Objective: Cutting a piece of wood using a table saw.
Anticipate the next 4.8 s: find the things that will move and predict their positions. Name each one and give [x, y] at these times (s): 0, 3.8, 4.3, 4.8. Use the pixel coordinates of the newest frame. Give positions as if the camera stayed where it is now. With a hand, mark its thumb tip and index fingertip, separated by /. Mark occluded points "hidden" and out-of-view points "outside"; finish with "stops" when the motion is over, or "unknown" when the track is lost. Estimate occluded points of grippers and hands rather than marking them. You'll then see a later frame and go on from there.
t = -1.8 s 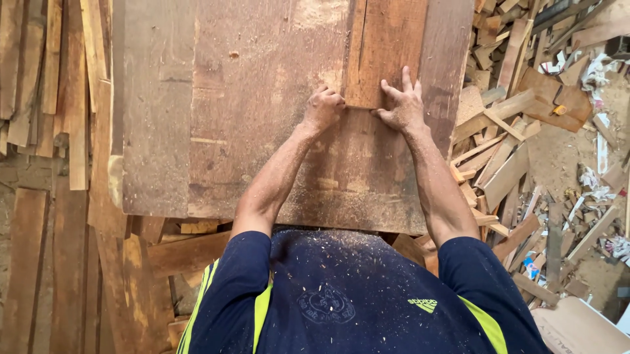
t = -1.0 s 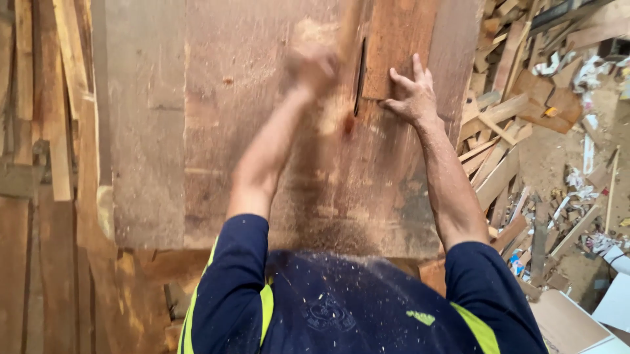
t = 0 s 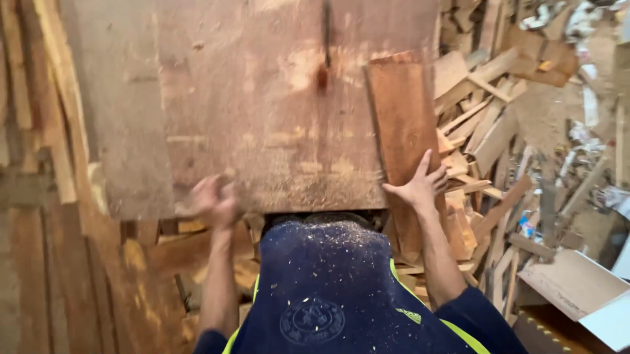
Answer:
reddish-brown wooden plank: [406, 148] [217, 94] [220, 90] [229, 96]
left hand: [228, 187]/[220, 181] [191, 137]/[173, 86] [202, 136]/[175, 87] [215, 146]/[184, 99]

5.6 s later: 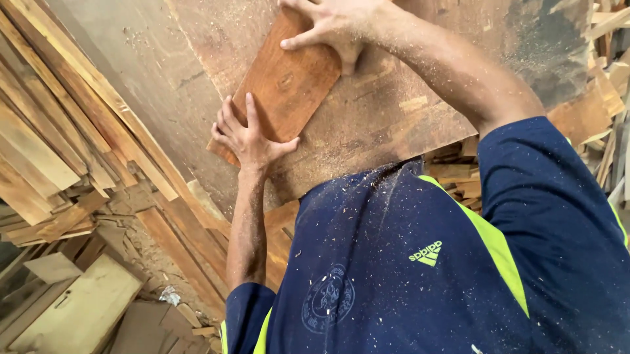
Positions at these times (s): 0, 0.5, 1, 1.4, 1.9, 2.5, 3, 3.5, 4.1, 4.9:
reddish-brown wooden plank: [300, 61] [304, 60] [312, 71] [322, 75] [326, 65] [344, 72] [365, 74] [378, 63] [382, 48] [350, 118]
left hand: [300, 137]/[249, 97] [315, 132]/[259, 96] [326, 138]/[272, 108] [338, 147]/[284, 120] [349, 127]/[291, 107] [366, 143]/[310, 125] [397, 143]/[340, 134] [420, 135]/[359, 131] [427, 113]/[366, 114] [398, 178]/[340, 177]
right hand: [356, 80]/[287, 51] [361, 75]/[287, 55] [365, 80]/[297, 64] [380, 81]/[309, 69] [364, 56]/[304, 52] [387, 116]/[316, 122] [413, 115]/[340, 135] [425, 100]/[360, 129] [440, 79]/[368, 113] [394, 163]/[397, 93]

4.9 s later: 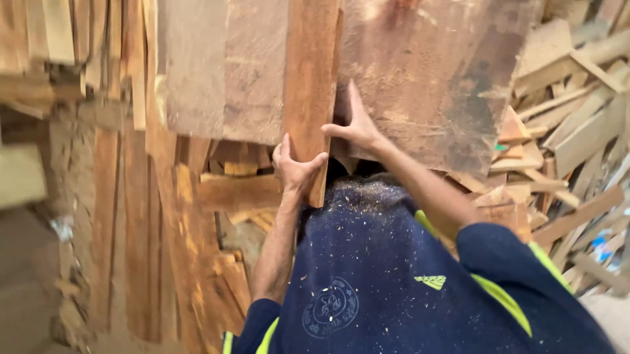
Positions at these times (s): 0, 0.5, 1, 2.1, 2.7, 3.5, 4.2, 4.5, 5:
reddish-brown wooden plank: [311, 79] [266, 130] [215, 230] hidden hidden hidden hidden hidden hidden
orange-brown wooden plank: hidden hidden hidden [273, 194] [158, 217] [373, 138] [411, 124] stops
left hand: [326, 156]/[283, 135] [284, 191]/[284, 192] [251, 239]/[259, 227] [281, 205]/[285, 201] [180, 232]/[176, 233] [335, 197]/[315, 167] [375, 219]/[359, 180] [361, 212]/[355, 175] [358, 208]/[356, 172]
right hand: [325, 130]/[352, 77] [298, 173]/[286, 150] [296, 188]/[292, 177] unknown

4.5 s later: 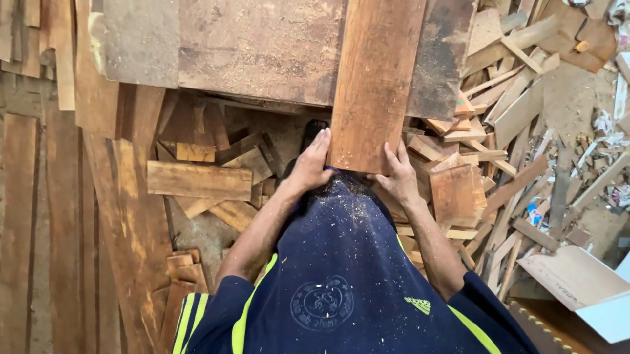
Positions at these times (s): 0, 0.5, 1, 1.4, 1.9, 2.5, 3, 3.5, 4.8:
orange-brown wooden plank: [377, 71] [376, 68] [379, 55] [382, 45] [387, 18] outside outside outside outside
left hand: [334, 171]/[327, 129] [331, 165]/[327, 124] [333, 150]/[332, 108] [332, 148]/[332, 113] [335, 131]/[337, 98] [338, 110]/[338, 81] [340, 70]/[345, 43] [344, 52]/[343, 45] outside
right hand: [371, 176]/[387, 142] [370, 172]/[386, 138] [371, 157]/[389, 121] [377, 155]/[391, 120] [378, 138]/[394, 104] [372, 118]/[385, 84] [375, 82]/[390, 45] [381, 62]/[393, 26] outside

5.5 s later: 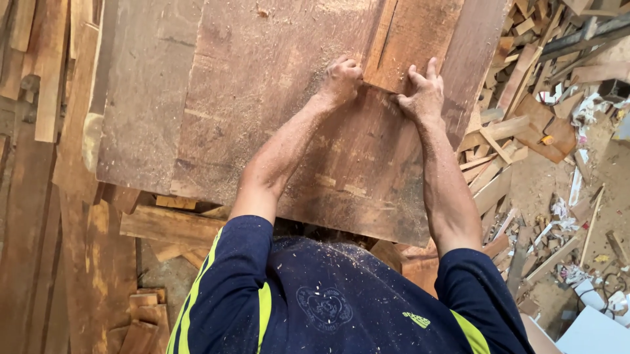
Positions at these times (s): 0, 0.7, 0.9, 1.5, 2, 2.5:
orange-brown wooden plank: [418, 31] outside outside [435, 172] [345, 211] [276, 128]
right hand: [392, 100]/[412, 67] [442, 61]/[478, 31] [428, 54]/[486, 31] [398, 212]/[456, 189] [344, 253]/[360, 205] [258, 168]/[252, 102]

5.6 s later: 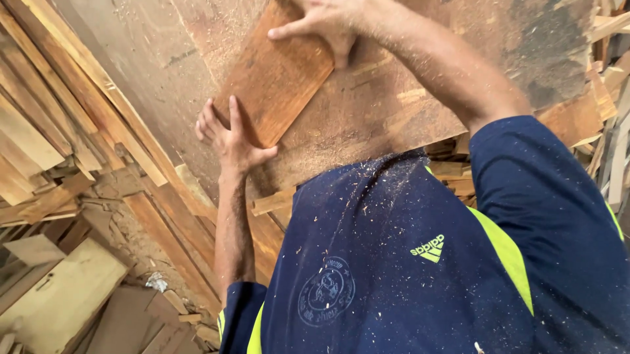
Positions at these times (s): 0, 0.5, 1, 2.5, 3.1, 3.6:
orange-brown wooden plank: [290, 61] [289, 48] [299, 45] [320, 54] [340, 50] [355, 60]
left hand: [281, 145]/[231, 98] [288, 136]/[235, 92] [291, 137]/[238, 94] [332, 139]/[280, 113] [359, 140]/[304, 119] [374, 155]/[323, 140]

